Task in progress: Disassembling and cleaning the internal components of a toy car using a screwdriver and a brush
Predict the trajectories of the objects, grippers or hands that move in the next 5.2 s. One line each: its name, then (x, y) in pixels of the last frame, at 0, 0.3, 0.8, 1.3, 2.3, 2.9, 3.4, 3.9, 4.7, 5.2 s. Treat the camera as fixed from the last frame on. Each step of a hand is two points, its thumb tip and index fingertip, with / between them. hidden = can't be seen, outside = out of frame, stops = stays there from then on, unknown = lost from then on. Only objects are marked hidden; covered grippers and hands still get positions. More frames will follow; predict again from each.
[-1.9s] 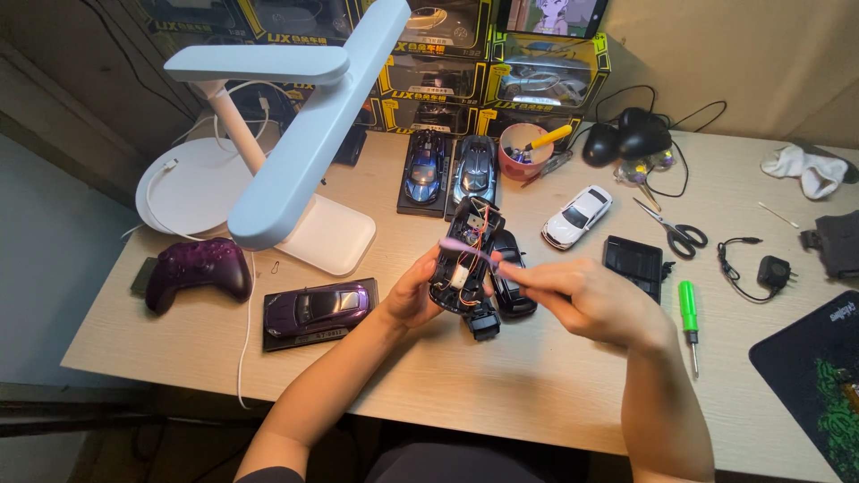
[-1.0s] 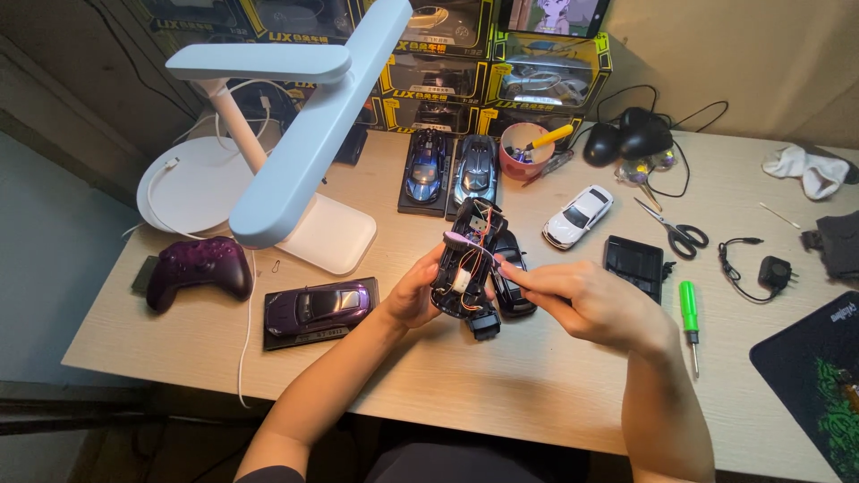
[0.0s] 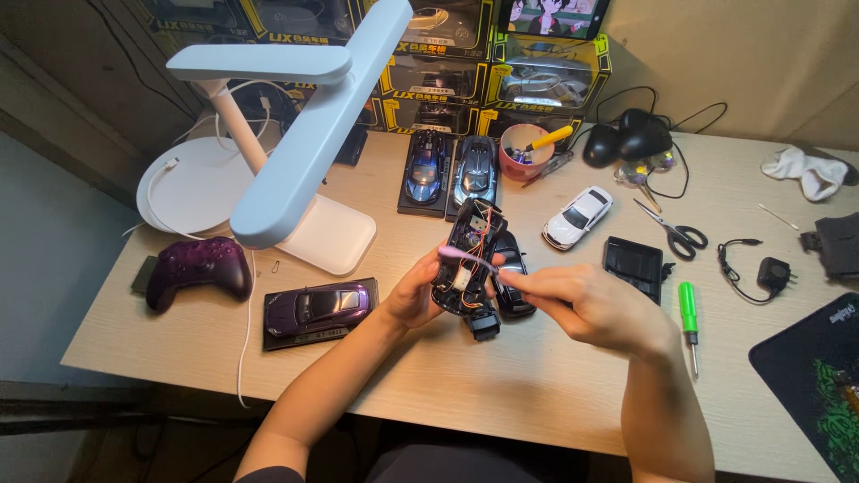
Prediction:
purple and black toothbrush: (499, 274) (513, 250) (503, 267) (500, 279) (500, 278) (508, 261) (501, 278) (522, 242) (559, 222) (550, 235)
left hand: (439, 264)/(478, 241) (440, 269)/(481, 243) (442, 269)/(480, 242) (442, 265)/(480, 235) (443, 269)/(482, 236) (445, 273)/(481, 244) (445, 273)/(481, 244) (449, 280)/(484, 237) (446, 242)/(491, 243) (438, 242)/(483, 237)
right hand: (529, 294)/(498, 279) (535, 280)/(506, 263) (531, 296)/(499, 282) (530, 300)/(498, 286) (532, 297)/(498, 282) (535, 285)/(502, 268) (533, 291)/(499, 276) (548, 270)/(518, 244) (589, 257)/(562, 222) (580, 263)/(552, 234)

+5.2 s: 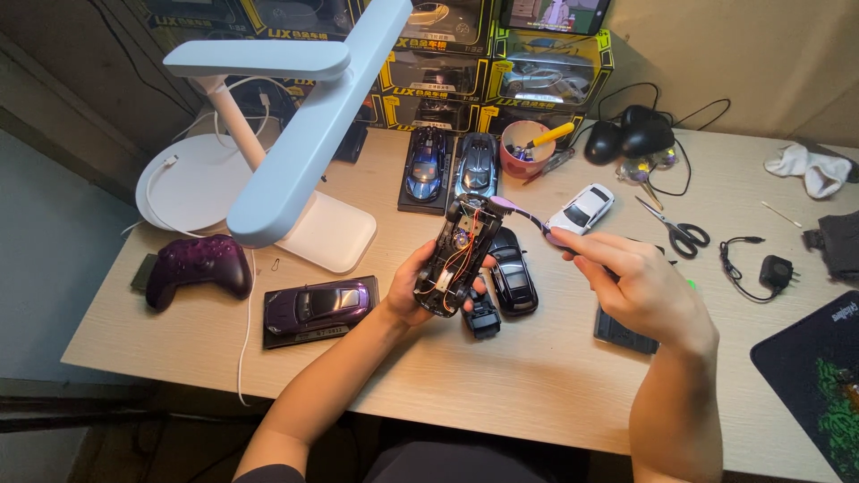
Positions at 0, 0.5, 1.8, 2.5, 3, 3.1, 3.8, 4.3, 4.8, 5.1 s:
black toy car chassis with wires: (459, 255) (458, 256) (473, 270) (484, 275) (481, 275) (481, 276) (486, 282) stops
purple and black toothbrush: (550, 233) (551, 232) (538, 232) (516, 240) (518, 237) (519, 237) (542, 225) (539, 226) (539, 217) (540, 216)
left hand: (438, 240)/(483, 235) (437, 242)/(485, 239) (453, 257)/(489, 246) (472, 270)/(493, 243) (469, 265)/(491, 239) (470, 267)/(492, 241) (478, 276)/(497, 247) (483, 279)/(504, 248) (481, 284)/(501, 252) (484, 288)/(504, 255)
right hand: (581, 261)/(553, 232) (581, 261)/(557, 231) (549, 244)/(539, 261) (530, 256)/(529, 263) (531, 250)/(523, 253) (537, 252)/(523, 251) (525, 239)/(547, 252) (525, 244)/(546, 253) (527, 255)/(542, 251) (527, 254)/(540, 251)

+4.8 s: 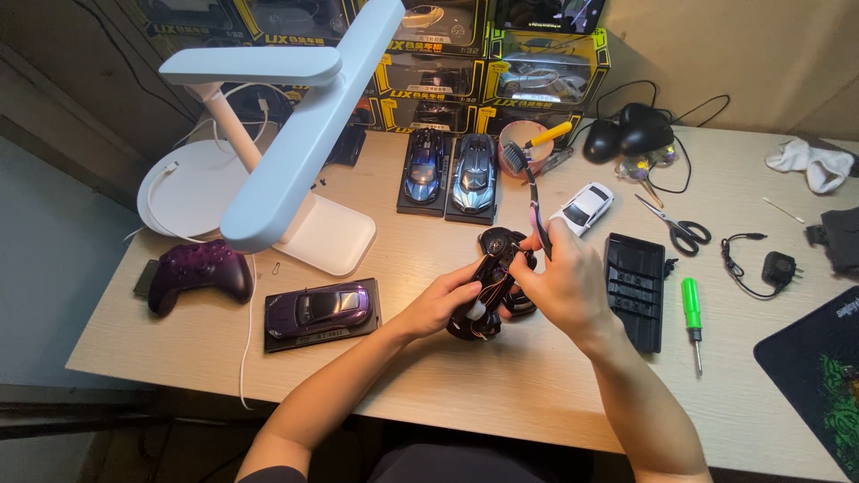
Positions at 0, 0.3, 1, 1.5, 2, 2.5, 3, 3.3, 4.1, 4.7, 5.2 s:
purple and black toothbrush: (537, 217) (538, 216) (537, 214) (535, 214) (535, 214) (572, 203) (551, 214) (542, 217) stops
right hand: (526, 256)/(540, 251) (526, 255)/(539, 251) (526, 258)/(537, 250) (523, 257)/(536, 251) (522, 257)/(536, 251) (543, 250)/(564, 246) (528, 243)/(552, 250) stops

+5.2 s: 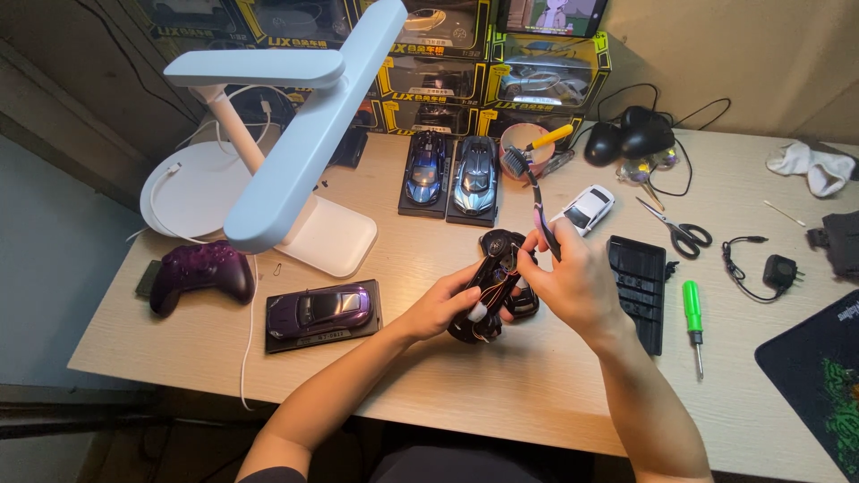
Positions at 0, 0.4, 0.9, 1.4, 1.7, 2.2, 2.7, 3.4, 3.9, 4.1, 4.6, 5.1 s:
black toy car chassis with wires: (489, 286) (488, 286) (489, 286) (488, 286) (479, 277) (472, 277) (474, 278) (472, 274) (475, 277) (478, 278) (466, 267) (467, 268)
purple and black toothbrush: (541, 217) (542, 216) (534, 220) (542, 215) (584, 211) (559, 247) (550, 244) (558, 242) (560, 242) (552, 244) stops
left hand: (483, 286)/(504, 249) (481, 286)/(502, 250) (485, 295)/(504, 257) (480, 286)/(500, 253) (456, 263)/(501, 257) (450, 261)/(499, 258) (451, 265)/(501, 266) (452, 260)/(498, 258) (456, 260)/(499, 264) (458, 262)/(501, 266) (446, 250)/(494, 249) (445, 250)/(494, 252)
right hand: (532, 248)/(547, 251) (530, 250)/(548, 252) (526, 255)/(538, 255) (526, 244)/(545, 248) (597, 229)/(589, 217) (578, 271)/(567, 245) (565, 266)/(554, 243) stops

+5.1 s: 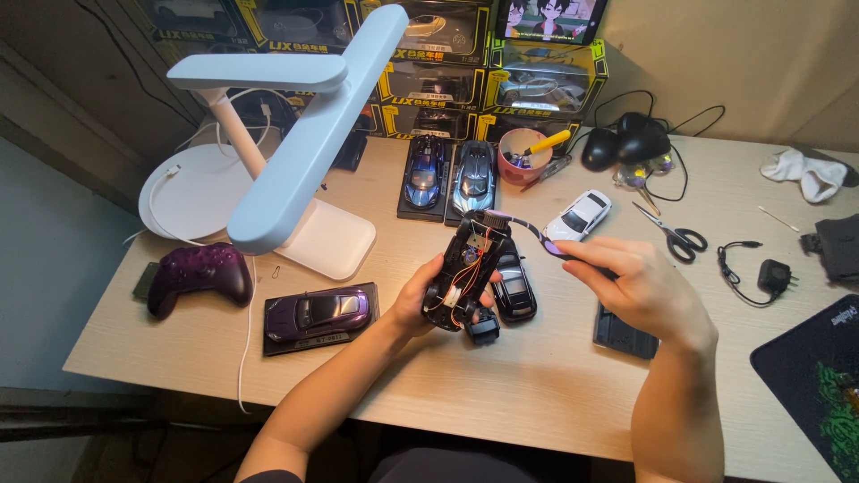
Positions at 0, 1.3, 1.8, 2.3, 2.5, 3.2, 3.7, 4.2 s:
black toy car chassis with wires: (466, 271) (473, 280) (469, 276) (460, 267) (470, 278) (448, 254) stops
purple and black toothbrush: (550, 246) (542, 247) (541, 244) (550, 243) (541, 246) (564, 239) (529, 278) (534, 266)
left hand: (444, 254)/(493, 256) (450, 263)/(495, 265) (445, 255)/(494, 262) (439, 249)/(492, 259) (446, 254)/(495, 262) (425, 240)/(473, 237) (424, 238)/(464, 247) (424, 238)/(468, 247)
right hand: (569, 269)/(555, 245) (561, 265)/(545, 250) (560, 264)/(544, 248) (567, 264)/(550, 248) (561, 266)/(545, 249) (582, 264)/(570, 236) (552, 287)/(533, 270) (550, 280)/(532, 271)

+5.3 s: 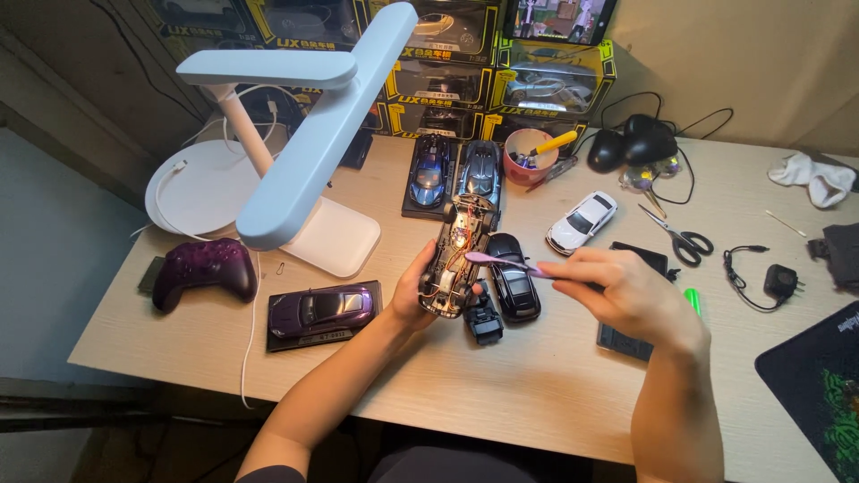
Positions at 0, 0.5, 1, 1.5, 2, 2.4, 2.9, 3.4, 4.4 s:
right hand: (556, 283)/(536, 273) (553, 286)/(534, 277) (558, 276)/(540, 267) (554, 287)/(534, 278) (558, 275)/(538, 264) (566, 274)/(548, 250) (560, 293)/(540, 270) (557, 297)/(535, 278) (566, 278)/(547, 256)

